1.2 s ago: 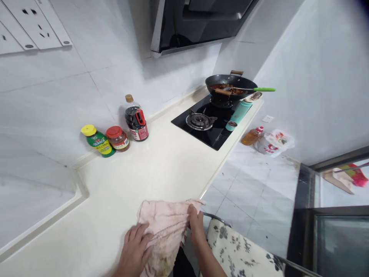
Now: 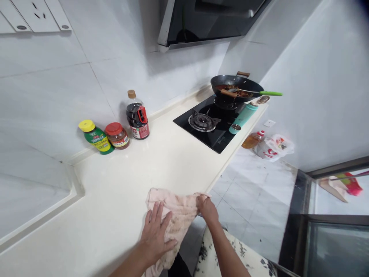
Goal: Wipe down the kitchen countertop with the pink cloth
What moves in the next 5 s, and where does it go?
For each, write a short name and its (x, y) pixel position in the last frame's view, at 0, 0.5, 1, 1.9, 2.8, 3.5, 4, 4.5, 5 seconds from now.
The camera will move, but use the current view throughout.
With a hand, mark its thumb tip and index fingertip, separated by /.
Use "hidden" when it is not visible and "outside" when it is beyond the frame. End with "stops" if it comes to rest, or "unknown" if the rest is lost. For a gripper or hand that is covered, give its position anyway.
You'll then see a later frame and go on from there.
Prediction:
pink cloth: (172, 219) (184, 206) (180, 207) (185, 205) (172, 215) (161, 206) (155, 208) stops
left hand: (174, 240)/(172, 213) (186, 230)/(185, 203) (184, 231)/(183, 205) (183, 228)/(185, 203) (174, 239)/(175, 214) (137, 180)/(136, 172) (158, 231)/(158, 211) (163, 212)/(157, 203) (178, 213)/(175, 194)
right hand: (198, 199)/(198, 203) (213, 181)/(218, 184) (201, 195)/(199, 197) (208, 189)/(204, 189) (194, 214)/(189, 208) (190, 212)/(187, 203) (195, 218)/(190, 210) (192, 202)/(200, 209) (205, 206)/(207, 212)

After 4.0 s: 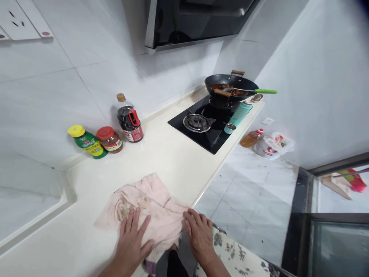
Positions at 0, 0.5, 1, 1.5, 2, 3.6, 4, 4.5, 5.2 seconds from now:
pink cloth: (146, 213) (147, 213) (149, 213) (150, 210) (151, 209) (173, 192) (162, 207) (160, 199) (167, 191)
left hand: (150, 237)/(149, 216) (154, 218)/(149, 207) (170, 218)/(168, 198) (169, 219)/(170, 197) (173, 217)/(167, 195) (192, 205)/(191, 186) (169, 213)/(175, 199) (192, 201)/(194, 194) (197, 191)/(203, 189)
right hand: (187, 222)/(183, 214) (185, 206)/(194, 213) (198, 209)/(201, 216) (188, 204)/(194, 216) (189, 205)/(190, 216) unknown

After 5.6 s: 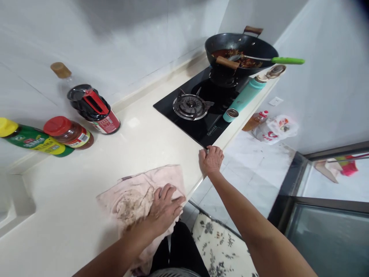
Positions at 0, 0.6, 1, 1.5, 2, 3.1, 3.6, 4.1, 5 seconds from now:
pink cloth: (142, 205) (143, 201) (144, 200) (150, 192) (146, 198) (113, 241) (154, 211) (177, 188) outside
left hand: (180, 206)/(184, 200) (172, 214)/(176, 211) (185, 203)/(186, 195) (195, 189)/(192, 188) (181, 202)/(188, 194) (127, 275)/(146, 256) (186, 208)/(192, 191) (208, 186)/(209, 175) outside
right hand: (203, 151)/(206, 148) (204, 151)/(207, 148) (205, 151)/(207, 148) (205, 152)/(207, 148) (205, 151)/(207, 148) (209, 155)/(208, 151) (207, 155)/(205, 153) (210, 159)/(208, 159) (181, 212)/(178, 209)

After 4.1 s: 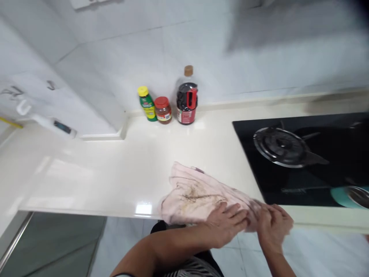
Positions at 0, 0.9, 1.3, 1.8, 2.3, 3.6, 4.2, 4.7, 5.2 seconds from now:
pink cloth: (203, 199) (119, 202) (123, 201) (137, 199) (116, 201) (134, 192) (146, 195) (211, 199) (220, 199)
left hand: (238, 229)/(247, 222) (122, 221)/(128, 217) (138, 221)/(145, 216) (158, 225)/(163, 218) (110, 219)/(119, 212) (119, 214)/(124, 209) (151, 223)/(152, 197) (213, 228)/(216, 205) (208, 224)/(221, 220)
right hand: (262, 210)/(260, 208) (194, 217)/(194, 213) (195, 233)/(196, 228) (167, 233)/(162, 222) (146, 215)/(143, 212) (144, 223)/(142, 214) (161, 216)/(162, 216) (230, 223)/(227, 219) (242, 221)/(241, 222)

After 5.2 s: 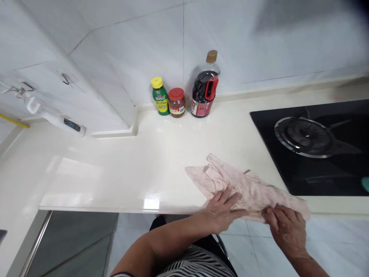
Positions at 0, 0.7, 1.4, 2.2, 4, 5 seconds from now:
pink cloth: (242, 191) (144, 190) (174, 188) (225, 186) (219, 190) (188, 189)
left hand: (234, 216)/(247, 212) (137, 205)/(133, 207) (175, 207)/(184, 196) (226, 207)/(235, 198) (164, 168)/(168, 160) (164, 168)/(168, 160)
right hand: (268, 212)/(266, 213) (150, 208)/(149, 210) (188, 208)/(186, 207) (249, 207)/(253, 213) (282, 203)/(290, 211) (222, 206)/(224, 204)

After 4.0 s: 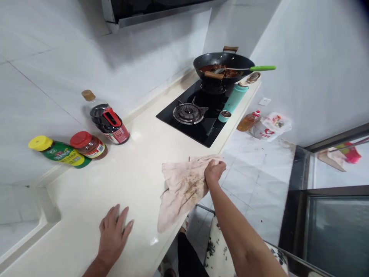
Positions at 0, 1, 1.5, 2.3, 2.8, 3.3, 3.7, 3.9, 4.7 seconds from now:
pink cloth: (184, 187) (165, 213) (189, 177) (190, 179) (190, 181) (178, 179) (168, 177) (149, 188) (181, 183)
right hand: (212, 160)/(218, 160) (193, 198)/(194, 194) (216, 148)/(219, 150) (206, 162)/(207, 155) (210, 151)/(216, 143) unknown

